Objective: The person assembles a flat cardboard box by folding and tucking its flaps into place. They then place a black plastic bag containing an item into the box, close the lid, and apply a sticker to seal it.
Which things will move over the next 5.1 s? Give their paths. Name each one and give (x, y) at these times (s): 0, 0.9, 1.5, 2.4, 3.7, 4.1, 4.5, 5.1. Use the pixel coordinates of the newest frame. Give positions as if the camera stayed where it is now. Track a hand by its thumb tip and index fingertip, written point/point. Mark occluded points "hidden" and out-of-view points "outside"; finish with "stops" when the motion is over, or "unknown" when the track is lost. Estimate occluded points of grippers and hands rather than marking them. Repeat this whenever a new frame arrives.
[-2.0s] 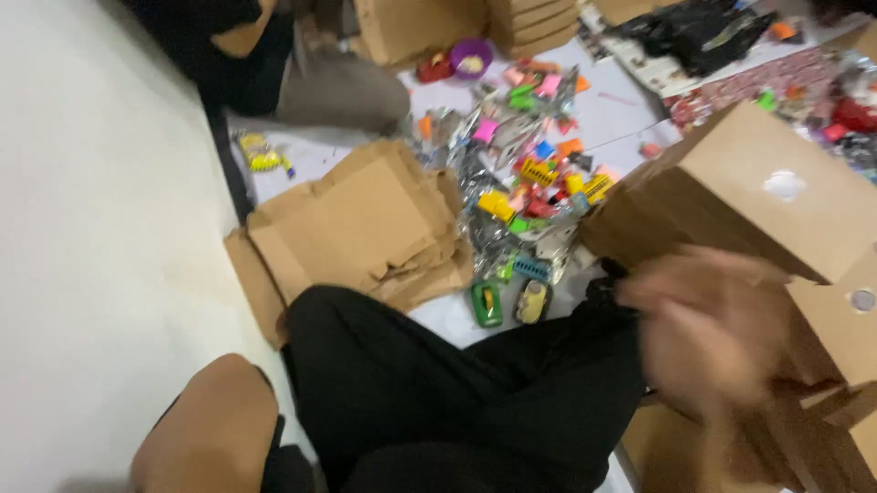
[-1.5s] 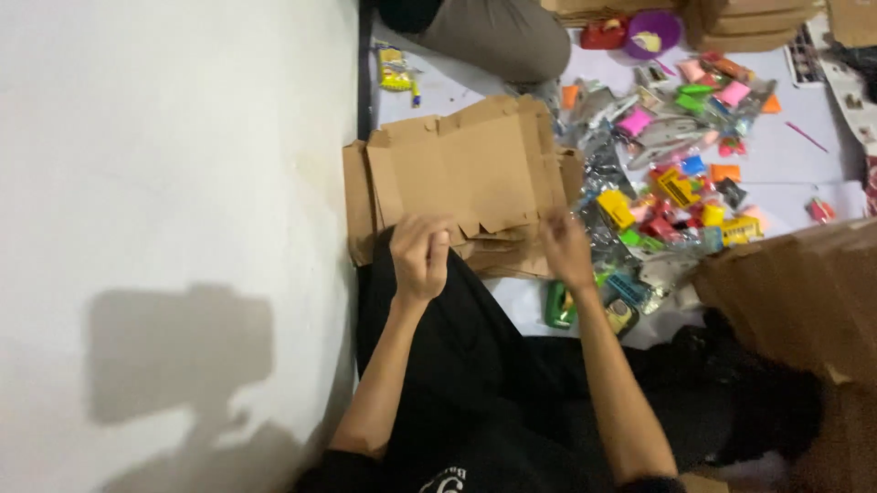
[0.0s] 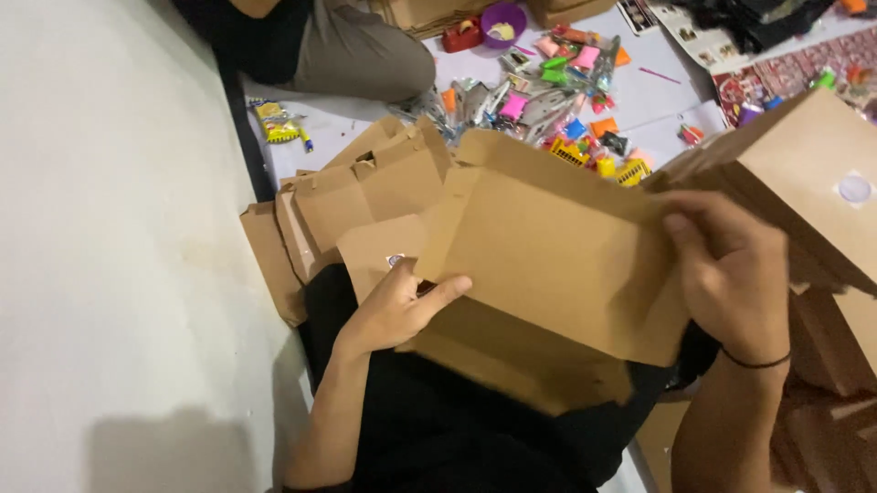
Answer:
brown cardboard folding box: (537, 285) (616, 353) (623, 411) (568, 323) (583, 294) (572, 306) (582, 303) (587, 294)
left hand: (462, 293)/(466, 262) (473, 332)/(444, 352) (473, 358)/(516, 359) (470, 295)/(472, 311) (496, 276)/(479, 296) (493, 290)/(476, 245) (467, 272)/(469, 226) (474, 250)/(465, 243)
right hand: (677, 230)/(666, 206) (639, 319)/(631, 318) (713, 338)/(715, 348) (706, 361)/(712, 374) (615, 298)/(611, 276) (611, 295)/(603, 276) (667, 292)/(659, 251) (654, 279)/(658, 260)

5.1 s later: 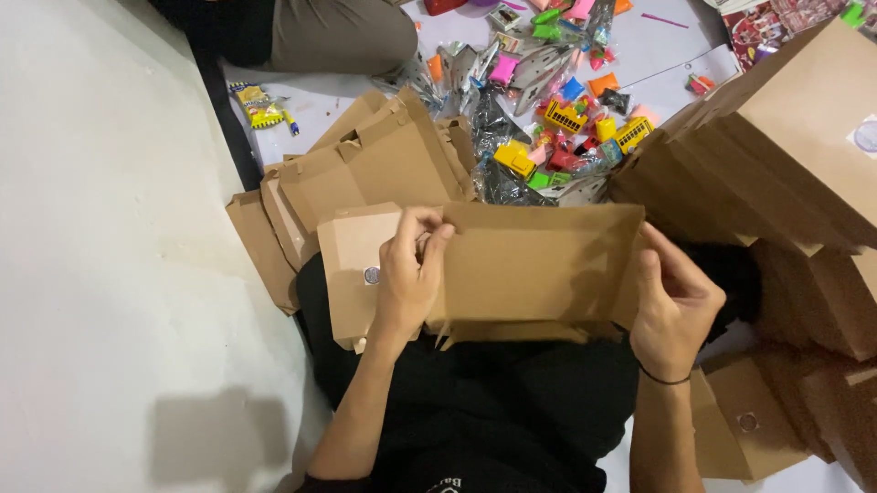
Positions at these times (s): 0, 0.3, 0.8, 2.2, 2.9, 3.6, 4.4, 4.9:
brown cardboard folding box: (534, 281) (532, 290) (528, 329) (521, 330) (509, 292) (513, 291) (513, 297) (514, 299)
left hand: (451, 230)/(442, 223) (467, 237)/(463, 221) (445, 245)/(463, 237) (515, 267)/(510, 263) (497, 228)/(490, 218) (545, 251)/(539, 254) (545, 255)/(543, 264) (547, 254)/(543, 257)
right hand: (644, 250)/(650, 228) (622, 257)/(632, 230) (631, 261)/(618, 249) (579, 279)/(578, 260) (596, 245)/(583, 250) (571, 245)/(559, 258) (564, 244)/(559, 256) (555, 254)/(554, 247)

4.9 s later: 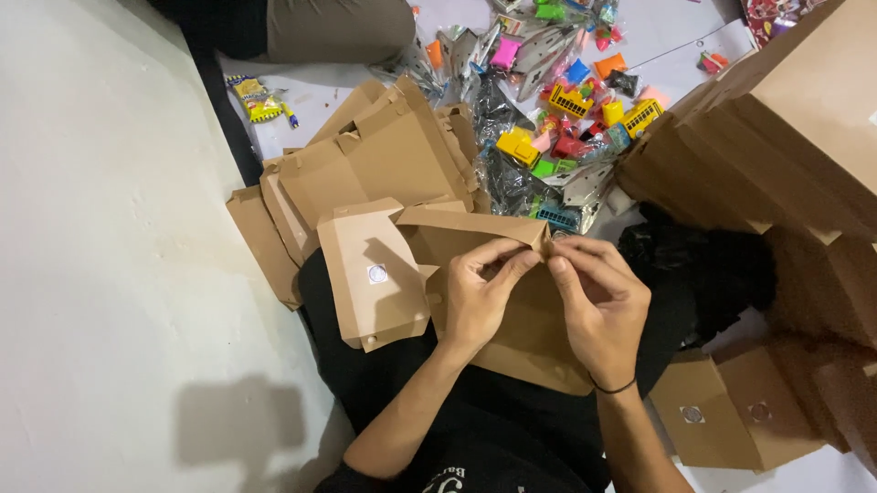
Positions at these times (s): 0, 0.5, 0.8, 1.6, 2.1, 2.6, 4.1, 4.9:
brown cardboard folding box: (510, 301) (507, 302) (507, 305) (511, 299) (530, 309) (487, 299) (472, 299) (476, 297)
left hand: (543, 254)/(539, 257) (535, 253)/(540, 253) (535, 253)/(535, 253) (489, 259)/(473, 248) (455, 241)/(440, 196) (455, 240)/(454, 206) (453, 244)/(455, 237) (455, 246)/(454, 240)
right hand: (551, 254)/(550, 247) (536, 262)/(543, 249) (539, 265)/(545, 252) (609, 224)/(614, 204) (632, 239)/(637, 219) (498, 253)/(492, 246) (467, 239)/(469, 252) (472, 246)/(470, 253)

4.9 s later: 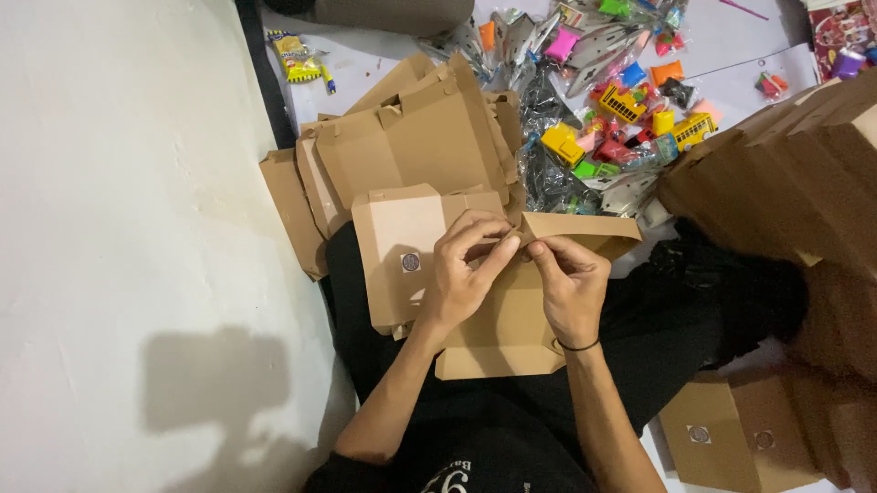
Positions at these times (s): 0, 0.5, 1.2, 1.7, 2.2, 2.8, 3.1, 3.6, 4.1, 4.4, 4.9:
brown cardboard folding box: (528, 294) (523, 308) (558, 301) (549, 300) (548, 302) (557, 300) (561, 303) (545, 292) (550, 295) (549, 299) (555, 264)
left hand: (517, 239)/(515, 233) (524, 249)/(523, 248) (531, 256)/(525, 246) (529, 261)/(523, 258) (528, 269)/(520, 262) (541, 271)/(535, 220) (531, 256)/(530, 215) (486, 220)/(485, 188) (487, 204)/(496, 171) (481, 200)/(494, 171) (480, 184)/(485, 150)
right hand: (528, 240)/(525, 248) (522, 250)/(528, 262) (527, 257)/(528, 267) (524, 265)/(533, 262) (528, 266)/(531, 271) (535, 261)/(533, 263) (533, 254)/(534, 251) (666, 264)/(691, 245) (654, 234)/(658, 217) (655, 239)/(657, 220) (611, 290)/(606, 286)

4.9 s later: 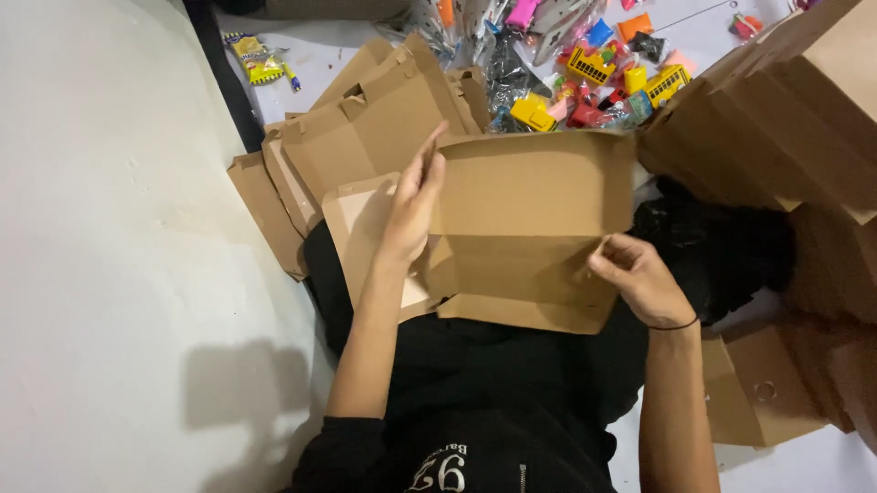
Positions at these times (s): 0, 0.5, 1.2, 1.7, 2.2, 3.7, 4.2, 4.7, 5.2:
brown cardboard folding box: (528, 236) (545, 230) (547, 224) (529, 201) (540, 211) (581, 282) (543, 270) (532, 265) (539, 262)
left hand: (437, 163)/(442, 127) (455, 261)/(471, 247) (502, 224)/(488, 250) (461, 194)/(455, 214) (446, 309)/(482, 246) (535, 295)/(515, 162) (491, 221)/(459, 162) (451, 224)/(461, 174) (468, 220)/(471, 181)
right hand: (588, 256)/(585, 252) (587, 214)/(603, 248) (589, 221)/(611, 264) (632, 251)/(602, 238) (597, 226)/(602, 240) (644, 236)/(638, 239) (697, 190)/(655, 159) (634, 235)/(637, 186) (641, 239)/(652, 209)

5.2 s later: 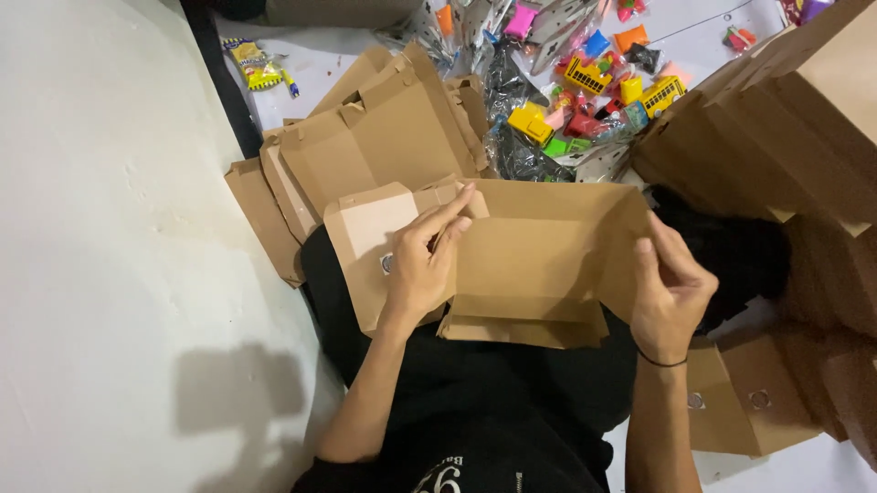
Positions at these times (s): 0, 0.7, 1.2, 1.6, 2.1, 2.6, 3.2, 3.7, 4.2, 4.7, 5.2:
brown cardboard folding box: (537, 267) (536, 287) (537, 316) (537, 314) (526, 292) (500, 279) (505, 267) (499, 276) stops
left hand: (468, 225)/(471, 186) (477, 234)/(495, 205) (453, 263)/(484, 258) (468, 278)/(486, 263) (464, 245)/(474, 194) (431, 196)/(444, 174) (544, 262)/(522, 237) (540, 234)/(534, 233) (538, 237)/(532, 239) (541, 241)/(532, 230) (537, 232)/(529, 224)
right hand: (637, 244)/(647, 215) (600, 242)/(599, 213) (636, 279)/(593, 263) (629, 332)/(592, 286) (617, 267)/(626, 226) (603, 235)/(593, 220) (588, 219)/(582, 225) (558, 230)/(562, 227) (555, 231)/(550, 234) (550, 230)/(549, 232) (539, 236)/(541, 224)

